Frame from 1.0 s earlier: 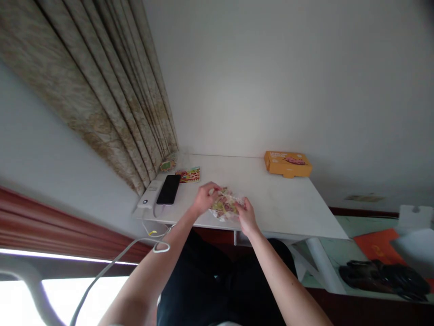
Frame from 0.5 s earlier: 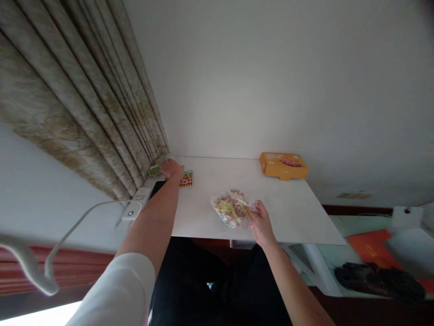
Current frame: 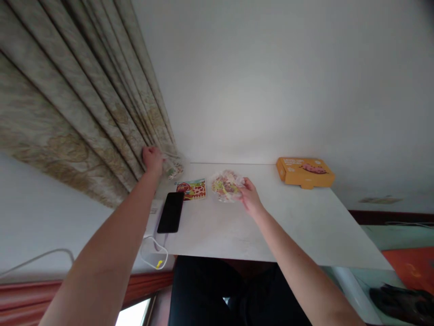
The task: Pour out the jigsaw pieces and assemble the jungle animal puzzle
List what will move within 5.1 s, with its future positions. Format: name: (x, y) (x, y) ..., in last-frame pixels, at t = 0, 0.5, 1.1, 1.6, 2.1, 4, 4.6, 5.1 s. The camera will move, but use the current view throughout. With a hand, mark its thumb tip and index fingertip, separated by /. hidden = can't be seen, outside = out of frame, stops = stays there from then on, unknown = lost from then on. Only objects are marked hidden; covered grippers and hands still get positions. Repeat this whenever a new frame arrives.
clear bag of yellow and red jigsaw pieces: (227, 187) (182, 166) (183, 171) stops
clear plastic jungle puzzle bag: (170, 164) (159, 150) (203, 173) (271, 223) (262, 220) (255, 214) (258, 215) (260, 211)
pile of colourful jungle jigsaw pieces: (172, 169) (157, 162) (217, 194) (263, 219) (257, 210) (255, 213) (252, 212) (253, 209)
left hand: (152, 146)/(155, 145) (126, 118)/(129, 128) (193, 153)/(194, 159) (262, 221)/(259, 213) (241, 224)/(243, 213) (246, 220)/(246, 208) (248, 224)/(245, 203) (251, 226)/(243, 202)
right hand: (235, 184)/(238, 182) (180, 166)/(182, 163) (216, 199)/(221, 175) (267, 220)/(267, 213) (258, 229)/(262, 220) (268, 189)/(267, 194) (268, 192)/(272, 199) (272, 189)/(266, 188)

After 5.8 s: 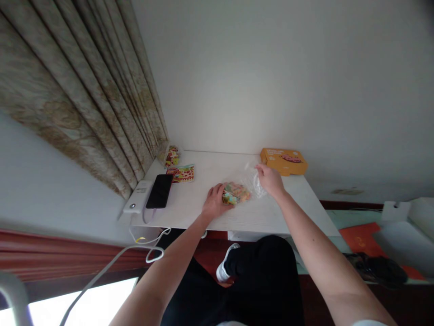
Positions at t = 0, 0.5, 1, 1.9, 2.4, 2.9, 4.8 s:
clear plastic jungle puzzle bag: (245, 184) (252, 178) (221, 161) (161, 128) (168, 138) (173, 145) (170, 155)
left hand: (232, 206)/(227, 184) (234, 197)/(235, 187) (234, 196)/(233, 183) (160, 142)/(165, 130) unknown

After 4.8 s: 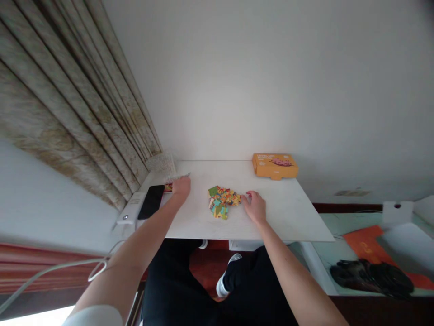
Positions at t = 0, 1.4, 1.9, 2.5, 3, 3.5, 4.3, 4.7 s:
puzzle picture card: (176, 183) (206, 202) (203, 189) (190, 184) (183, 184) stops
left hand: (190, 181)/(189, 183) (198, 206)/(198, 204) (186, 198)/(177, 189) (170, 172)/(175, 166) (167, 173)/(163, 171) unknown
right hand: (244, 195)/(246, 194) (221, 199)/(224, 193) (207, 194)/(210, 192) (193, 186)/(198, 178) (193, 188)/(198, 180) (234, 190)/(236, 191) (227, 203)/(229, 193) (221, 221)/(217, 203)

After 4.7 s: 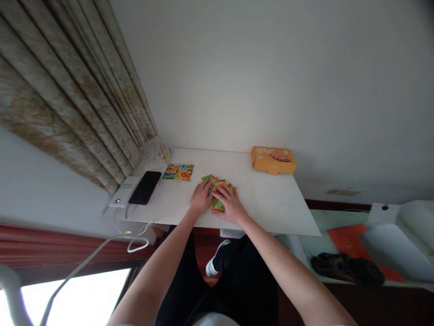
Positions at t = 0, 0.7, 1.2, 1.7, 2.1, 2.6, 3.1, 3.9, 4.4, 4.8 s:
pile of colourful jungle jigsaw pieces: (218, 191) (219, 186) (219, 185) (221, 184) (217, 184) (224, 172) (222, 171) (221, 171) (223, 164) (222, 164)
left hand: (212, 191)/(213, 183) (219, 196)/(217, 186) (211, 176)/(211, 176) (221, 190)/(219, 177) (215, 189)/(213, 177) (223, 183)/(223, 170) (218, 189)/(219, 178) (218, 186)/(219, 176) (221, 172)/(222, 166) (217, 179)/(217, 176)
right hand: (213, 211)/(212, 193) (223, 186)/(228, 180) (228, 181)/(231, 180) (227, 184)/(228, 179) (223, 189)/(221, 180) (231, 167)/(232, 164) (230, 169)/(231, 164) (232, 165)/(231, 162) (219, 184)/(222, 172) (233, 168)/(234, 164)

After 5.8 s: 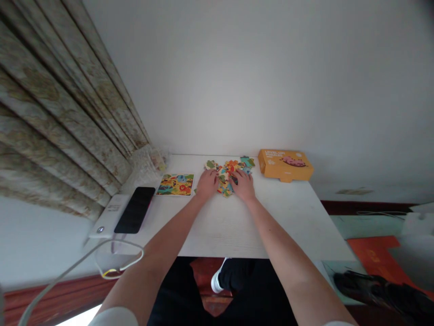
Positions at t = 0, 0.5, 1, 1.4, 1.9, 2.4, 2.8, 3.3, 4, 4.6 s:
red and yellow jigsaw piece: hidden hidden hidden hidden hidden (244, 174) (256, 210) (255, 212) (256, 214) (267, 211)
red and yellow jigsaw piece: hidden (209, 182) hidden hidden hidden hidden (211, 187) (209, 185) (208, 174) (257, 213)
left hand: (217, 178)/(221, 175) (217, 171)/(221, 166) (213, 176)/(214, 170) (212, 191)/(215, 185) (212, 191)/(211, 181) (212, 191)/(211, 181) (211, 190)/(212, 181) (211, 190)/(211, 180) (208, 182)/(209, 174) (260, 217)/(265, 211)
right hand: (231, 178)/(231, 173) (234, 174)/(238, 170) (237, 173)/(239, 169) (235, 172)/(241, 169) (229, 169)/(236, 167) (240, 174)/(240, 166) (255, 216)/(254, 209) (256, 218)/(255, 208) (262, 210)/(262, 204) (271, 210)/(268, 202)

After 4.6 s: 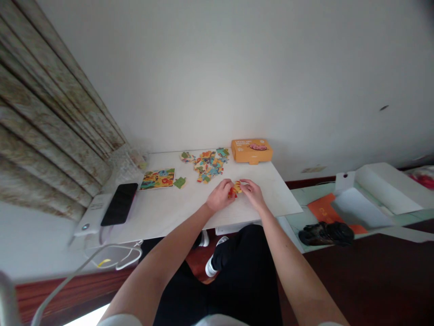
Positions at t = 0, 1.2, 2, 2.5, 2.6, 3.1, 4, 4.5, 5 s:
red and yellow jigsaw piece: (238, 187) (239, 188) (239, 202) (234, 208) (235, 208) (235, 209) (234, 206) stops
left hand: (232, 193)/(235, 187) (224, 202)/(227, 192) (226, 205)/(230, 194) (226, 205)/(232, 197) stops
right hand: (240, 185)/(239, 182) (243, 185)/(242, 181) (240, 201)/(242, 199) (235, 210)/(235, 208) (233, 212)/(233, 205) (233, 212)/(235, 203) (231, 211)/(231, 200) stops

